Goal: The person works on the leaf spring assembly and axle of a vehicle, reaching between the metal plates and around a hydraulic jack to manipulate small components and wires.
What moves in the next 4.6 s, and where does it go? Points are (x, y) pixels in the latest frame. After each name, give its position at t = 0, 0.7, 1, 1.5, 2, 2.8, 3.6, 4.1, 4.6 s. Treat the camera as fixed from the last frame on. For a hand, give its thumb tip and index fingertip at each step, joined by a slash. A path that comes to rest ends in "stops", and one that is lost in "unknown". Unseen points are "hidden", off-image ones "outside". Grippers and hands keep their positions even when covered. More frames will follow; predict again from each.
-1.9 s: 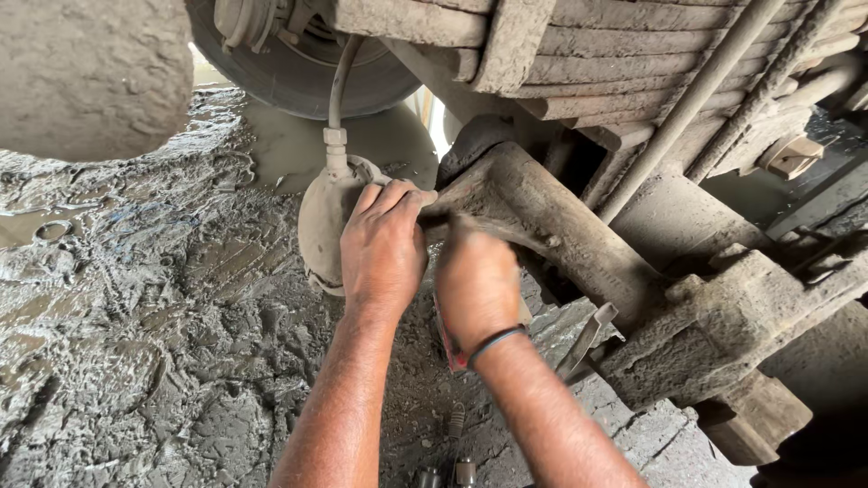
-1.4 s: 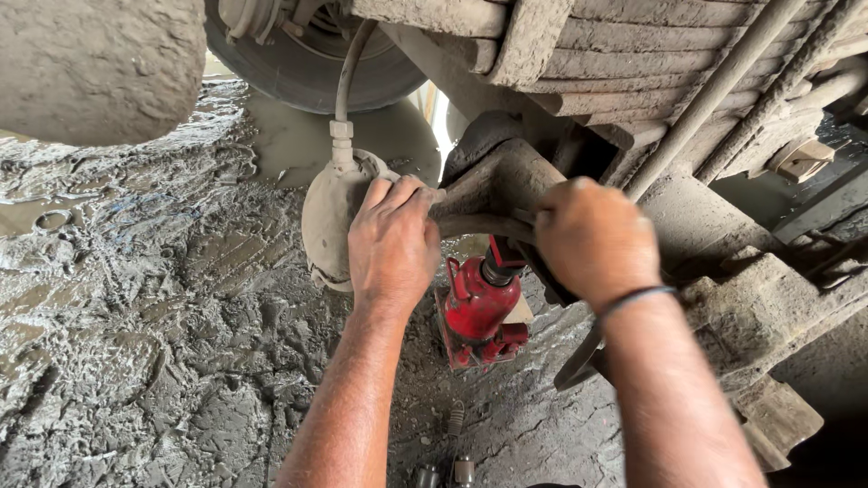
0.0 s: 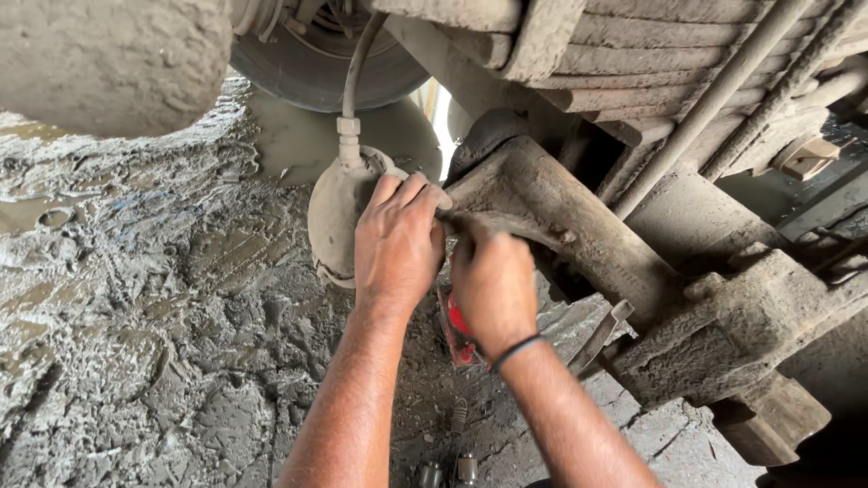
thin flat metal scraper blade: (449, 221) (446, 218) (454, 219) (436, 226) (452, 248) (423, 264) (414, 269) (420, 263) (423, 259)
left hand: (431, 224)/(436, 200) (422, 215)/(434, 194) (413, 215)/(437, 193) (412, 215)/(428, 185) (412, 210)/(439, 183) (419, 205)/(446, 179) (415, 208)/(443, 186) stops
right hand: (471, 231)/(465, 223) (464, 240)/(457, 208) (459, 255)/(456, 212) (447, 264)/(447, 227) (450, 271)/(461, 249) (435, 275)/(433, 261) (424, 273)/(416, 267) (426, 268)/(418, 260) (436, 267)/(431, 265)

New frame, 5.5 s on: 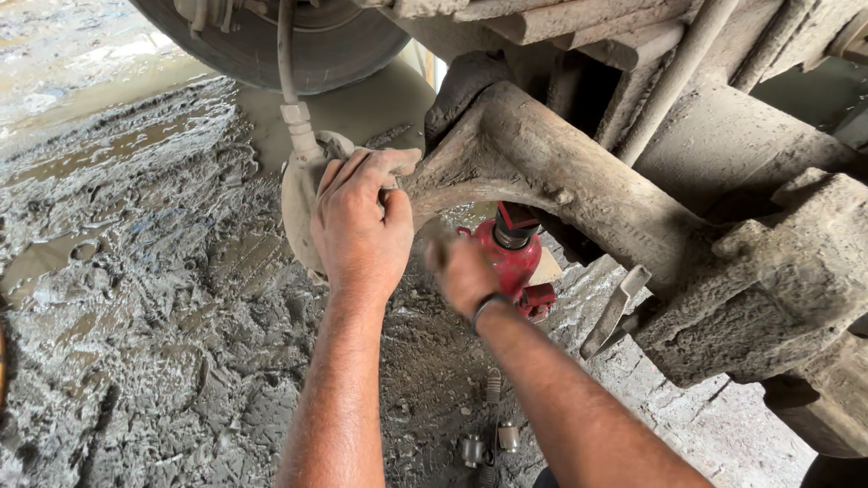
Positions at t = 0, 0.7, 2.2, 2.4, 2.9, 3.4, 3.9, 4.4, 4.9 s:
thin flat metal scraper blade: hidden hidden hidden hidden (440, 213) (553, 188) hidden hidden hidden
left hand: (386, 192)/(410, 161) (386, 189)/(409, 162) (383, 191)/(408, 164) (382, 189)/(409, 164) (384, 192)/(397, 178) (380, 186)/(395, 166) (378, 189)/(396, 171) (379, 192)/(396, 174) (397, 195)/(398, 184)
right hand: (436, 253)/(425, 247) (484, 212)/(470, 213) (445, 223)/(428, 236) (384, 272)/(384, 284) (466, 234)/(470, 229) (573, 174)/(572, 175) (547, 168)/(540, 160) (548, 162)/(544, 155) (498, 119)/(496, 118)

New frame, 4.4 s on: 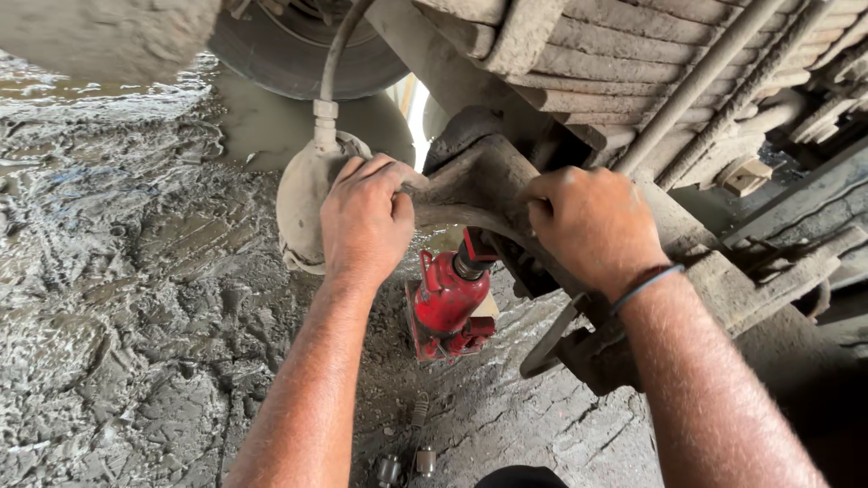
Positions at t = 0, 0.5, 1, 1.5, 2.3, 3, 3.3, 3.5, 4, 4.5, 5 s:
thin flat metal scraper blade: hidden hidden hidden (441, 156) (407, 190) (419, 221) (424, 235) (408, 221) (418, 221) hidden hidden
left hand: (397, 196)/(416, 185) (409, 202)/(413, 194) (402, 190)/(414, 182) (370, 167)/(386, 154) (373, 168)/(389, 158) (380, 167)/(391, 160) stops
right hand: (535, 207)/(530, 201) (501, 165)/(497, 164) (473, 185)/(481, 193) (454, 189)/(447, 166) (424, 217)/(420, 193) (428, 249)/(437, 220) (427, 242)/(423, 240) (414, 253)/(409, 252) (425, 259)/(425, 254) (417, 284)/(416, 279) (420, 272)/(419, 260)

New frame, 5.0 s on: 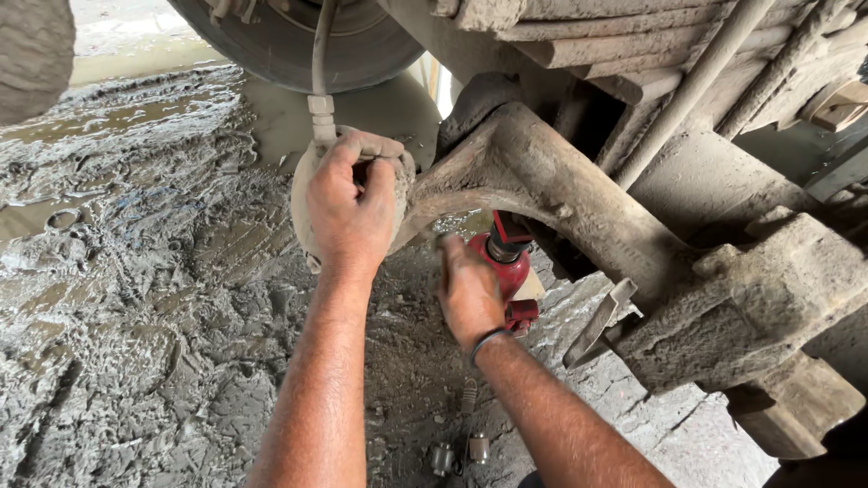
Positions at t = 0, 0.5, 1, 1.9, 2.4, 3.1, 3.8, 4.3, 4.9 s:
left hand: (380, 160)/(394, 152) (386, 156)/(398, 156) (389, 157)/(401, 156) (382, 159)/(393, 156) (380, 162)/(397, 158) (402, 172)/(413, 163) (420, 189)/(427, 173) (421, 187)/(427, 176) (416, 181)/(428, 172)
right hand: (445, 263)/(443, 249) (419, 270)/(408, 262) (440, 249)/(428, 240) (446, 237)/(457, 213) (431, 226)/(426, 228) (400, 266)/(391, 263) (474, 216)/(467, 218) (426, 235)/(430, 221) (417, 260)/(409, 253)

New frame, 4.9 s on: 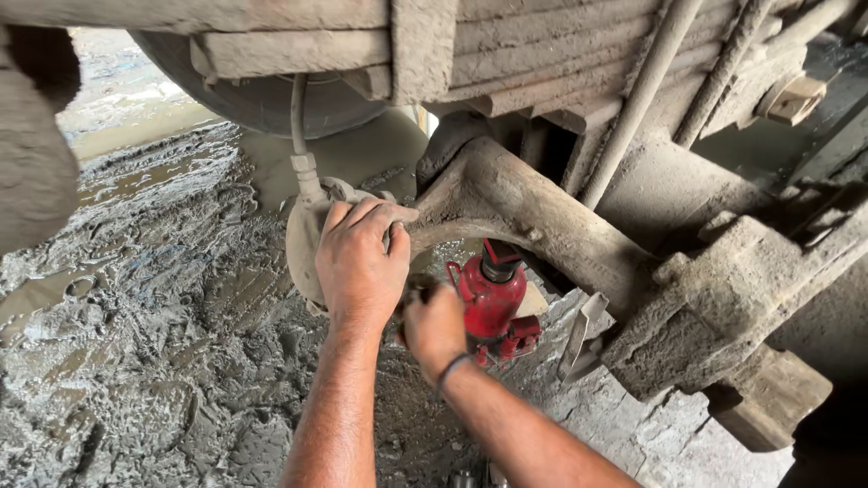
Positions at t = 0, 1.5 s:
right hand: (410, 295)/(402, 290) (514, 270)/(510, 284)

